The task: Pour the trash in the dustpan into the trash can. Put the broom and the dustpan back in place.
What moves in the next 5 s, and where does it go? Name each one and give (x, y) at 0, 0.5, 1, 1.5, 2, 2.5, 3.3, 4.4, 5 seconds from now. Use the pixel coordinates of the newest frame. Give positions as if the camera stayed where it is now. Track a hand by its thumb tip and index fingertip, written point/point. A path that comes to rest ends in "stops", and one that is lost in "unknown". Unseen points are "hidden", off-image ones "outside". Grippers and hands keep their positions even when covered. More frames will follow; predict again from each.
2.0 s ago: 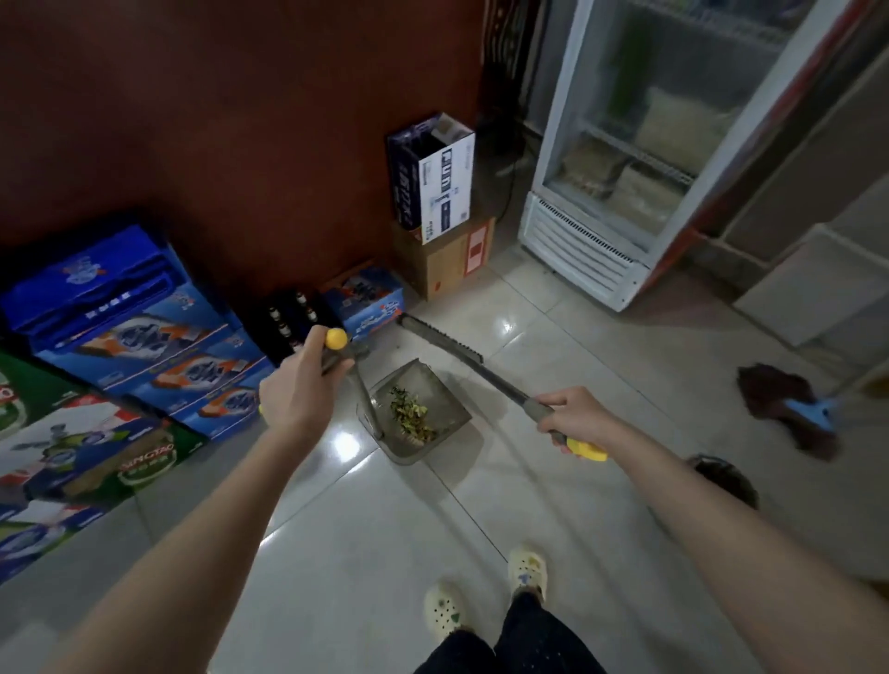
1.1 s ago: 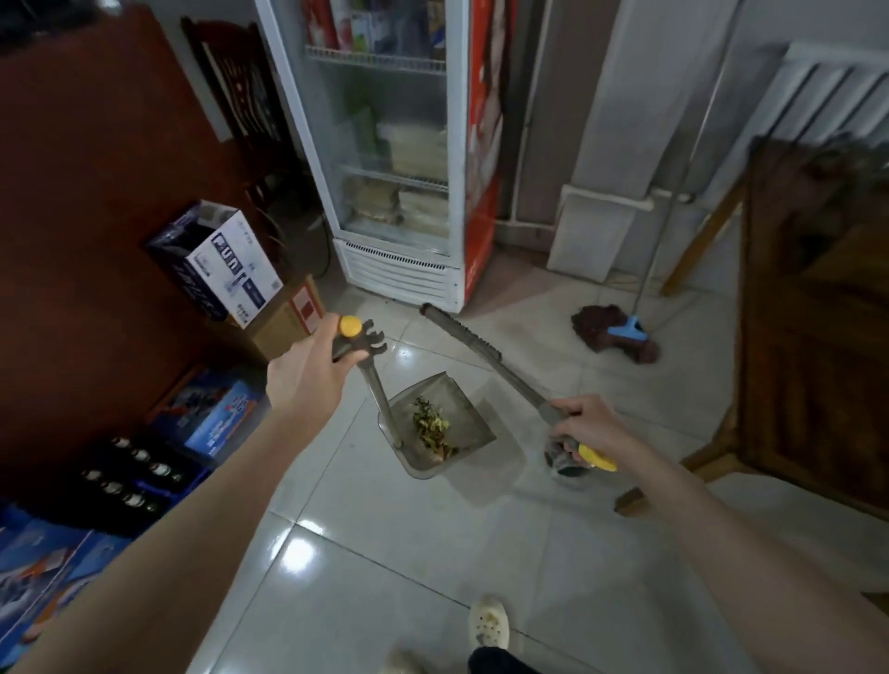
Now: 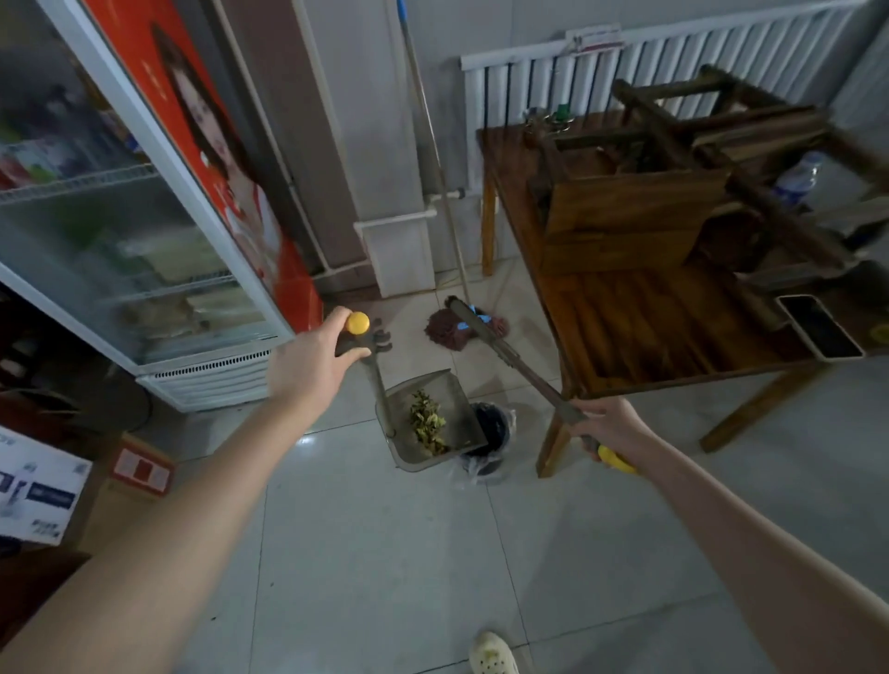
gray long-handled dustpan: (420, 417) (449, 395) (473, 400) (465, 424) (459, 440) (466, 444) (465, 442) (436, 379) (382, 383)
gray broom with yellow tip: (529, 374) (542, 374) (555, 374) (546, 390) (531, 430) (544, 428) (548, 435) (498, 316) (431, 274)
pile of green vegetable scraps: (426, 421) (453, 402) (475, 406) (474, 434) (468, 465) hidden hidden hidden hidden
left hand: (369, 347)/(343, 324) (418, 350)/(400, 323) (453, 397)/(454, 370) (379, 478)/(439, 461) (413, 513)/(445, 518) (443, 511)/(468, 524) (425, 503)/(443, 514) (389, 306)/(407, 271) (289, 278)/(251, 270)
right hand: (576, 435)/(572, 409) (574, 423)/(569, 402) (585, 427)/(583, 405) (580, 449)/(580, 423) (568, 490)/(565, 461) (576, 500)/(578, 466) (584, 506)/(581, 473) (535, 360)/(531, 342) (474, 308)/(466, 292)

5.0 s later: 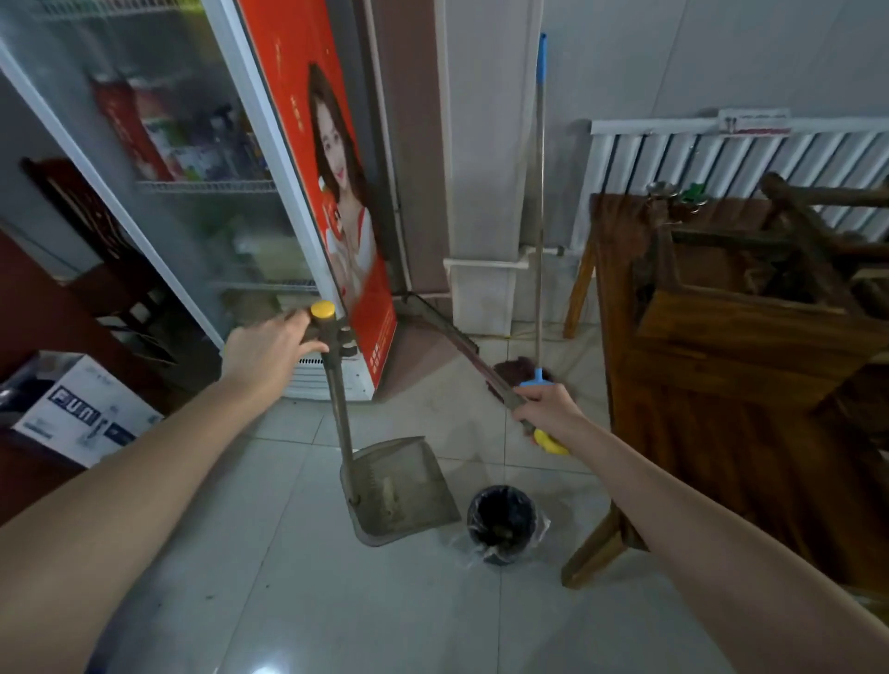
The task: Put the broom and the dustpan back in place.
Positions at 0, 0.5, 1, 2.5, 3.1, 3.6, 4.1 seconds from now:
gray long-handled dustpan: (388, 482) (366, 505) (382, 464) (414, 362) (429, 343) (433, 345) (436, 348)
gray broom with yellow tip: (481, 366) (441, 378) (424, 369) (444, 267) (466, 268) (461, 273) (465, 281)
left hand: (326, 347)/(294, 330) (261, 363)/(230, 323) (262, 337)/(238, 307) (375, 211)/(370, 192) (396, 198)/(397, 182) unknown
right hand: (516, 419)/(514, 393) (472, 417)/(467, 397) (432, 396)/(432, 382) (454, 244)/(454, 250) (474, 245)/(469, 245) (462, 239)/(464, 247) (461, 241)/(464, 250)

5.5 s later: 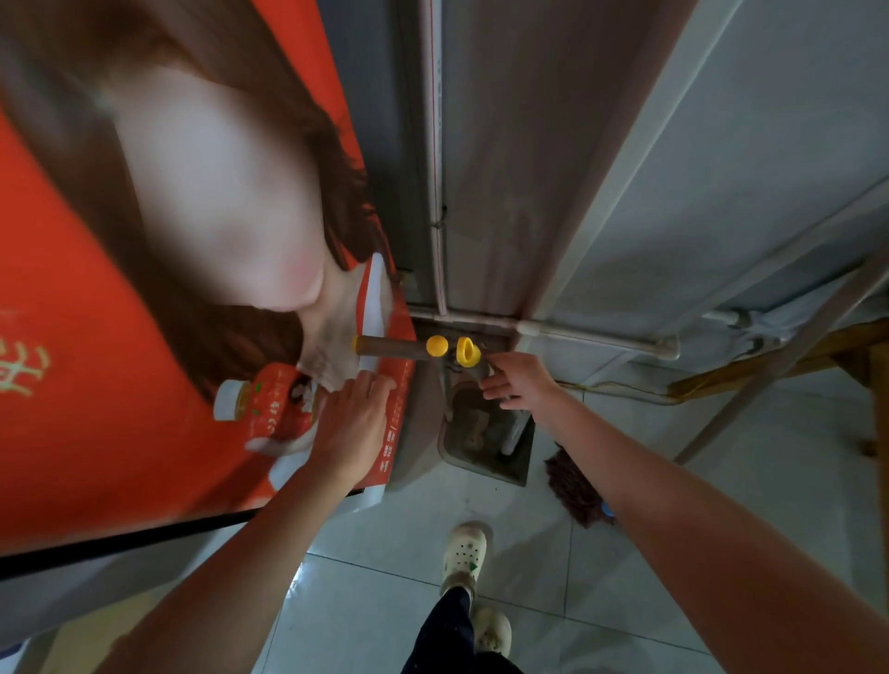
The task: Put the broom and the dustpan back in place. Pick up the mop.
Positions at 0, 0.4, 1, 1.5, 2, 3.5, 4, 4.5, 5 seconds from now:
maroon string mop with blue grip: (771, 375) (771, 375) (771, 375) (771, 375) (771, 375) outside outside (874, 566) (880, 641)
left hand: (386, 410)/(383, 399) (401, 430)/(404, 408) (531, 407)/(557, 396) (719, 299)/(735, 287) (783, 224)/(794, 216) outside outside outside outside
right hand: (489, 358)/(481, 366) (525, 391)/(518, 384) (736, 482)/(734, 450) outside outside outside outside (863, 613)/(874, 612) outside

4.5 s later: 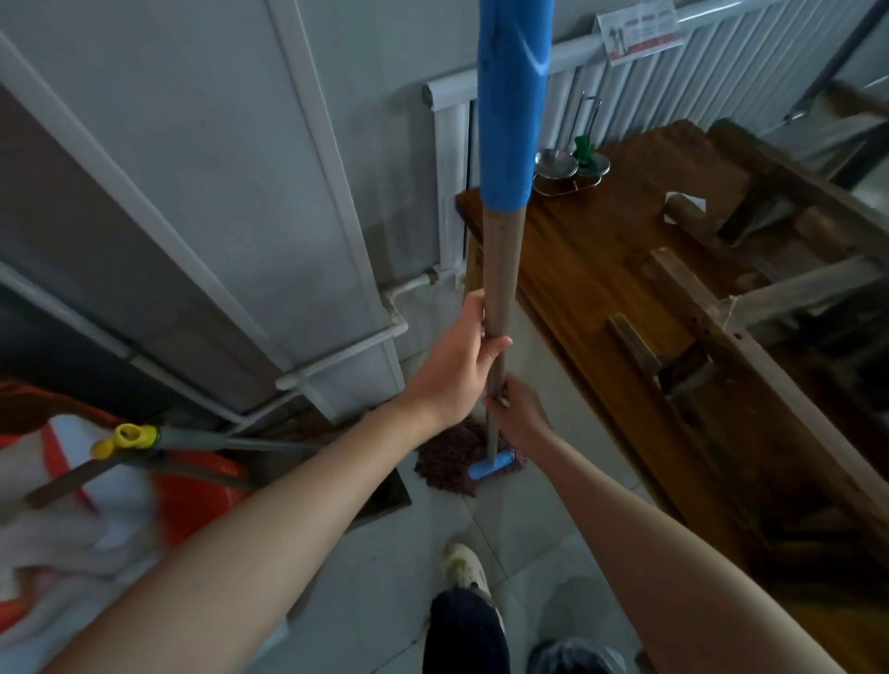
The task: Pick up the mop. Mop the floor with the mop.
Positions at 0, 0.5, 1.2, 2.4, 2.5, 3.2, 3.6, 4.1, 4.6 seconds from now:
maroon string mop with blue grip: (496, 368) (490, 407) (498, 556) outside outside outside outside outside outside
left hand: (507, 332)/(505, 307) (527, 395)/(518, 363) outside/(551, 664) unknown
right hand: (486, 399)/(487, 394) (486, 448)/(484, 432) (501, 631)/(493, 596) outside outside outside outside outside outside

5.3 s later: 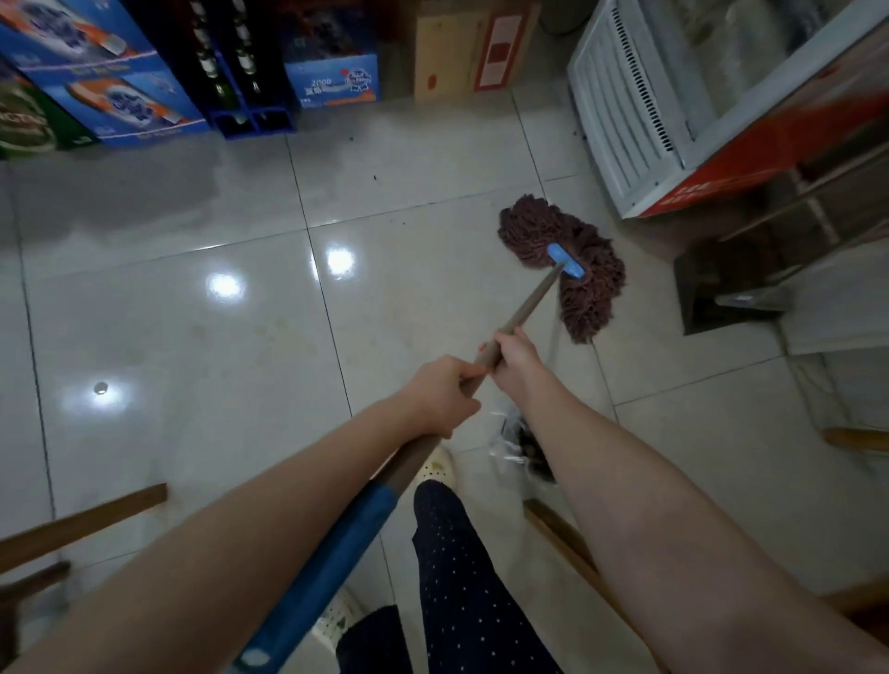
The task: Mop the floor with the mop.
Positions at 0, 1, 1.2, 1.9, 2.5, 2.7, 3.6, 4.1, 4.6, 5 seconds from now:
maroon string mop with blue grip: (497, 345) (259, 586) (284, 542) (449, 305) (376, 405) (320, 492) (360, 407) (455, 249) (455, 258) (392, 342)
left hand: (472, 395)/(483, 359) outside outside (419, 358)/(430, 343) (325, 500)/(339, 470) (245, 631)/(259, 593) (309, 497)/(324, 470) (433, 279)/(442, 265) (430, 300)/(441, 280) (350, 430)/(363, 399)
right hand: (493, 340)/(502, 328) (249, 577)/(282, 532) (273, 547)/(302, 504) (449, 308)/(463, 293) (381, 391)/(392, 368) (324, 478)/(335, 445) (363, 406)/(375, 382) (456, 249)/(462, 236) (456, 255)/(465, 247) (390, 348)/(402, 329)

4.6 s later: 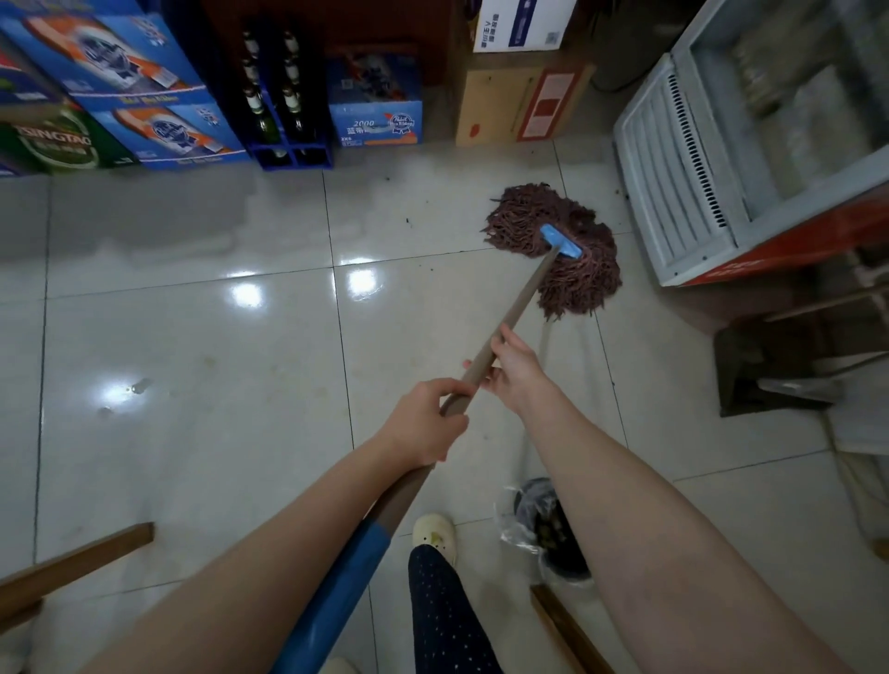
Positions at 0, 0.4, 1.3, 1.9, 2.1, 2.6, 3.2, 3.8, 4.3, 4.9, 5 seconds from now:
maroon string mop with blue grip: (490, 352) (411, 455) outside (400, 411) (437, 341) (494, 263) (445, 321) (291, 630) outside (358, 539) (380, 489)
left hand: (460, 413)/(473, 386) (351, 581)/(371, 534) outside (364, 488)/(376, 451) (414, 392)/(421, 365) (488, 284)/(495, 268) (405, 394)/(421, 362) outside outside (321, 661)/(341, 599) (349, 592)/(367, 541)
right hand: (490, 342)/(500, 329) (407, 451)/(423, 423) outside/(315, 610) (401, 413)/(419, 384) (438, 343)/(454, 323) (500, 260)/(508, 245) (438, 332)/(454, 310) (294, 613)/(322, 555) outside/(278, 665) (367, 513)/(382, 475) (386, 473)/(401, 440)

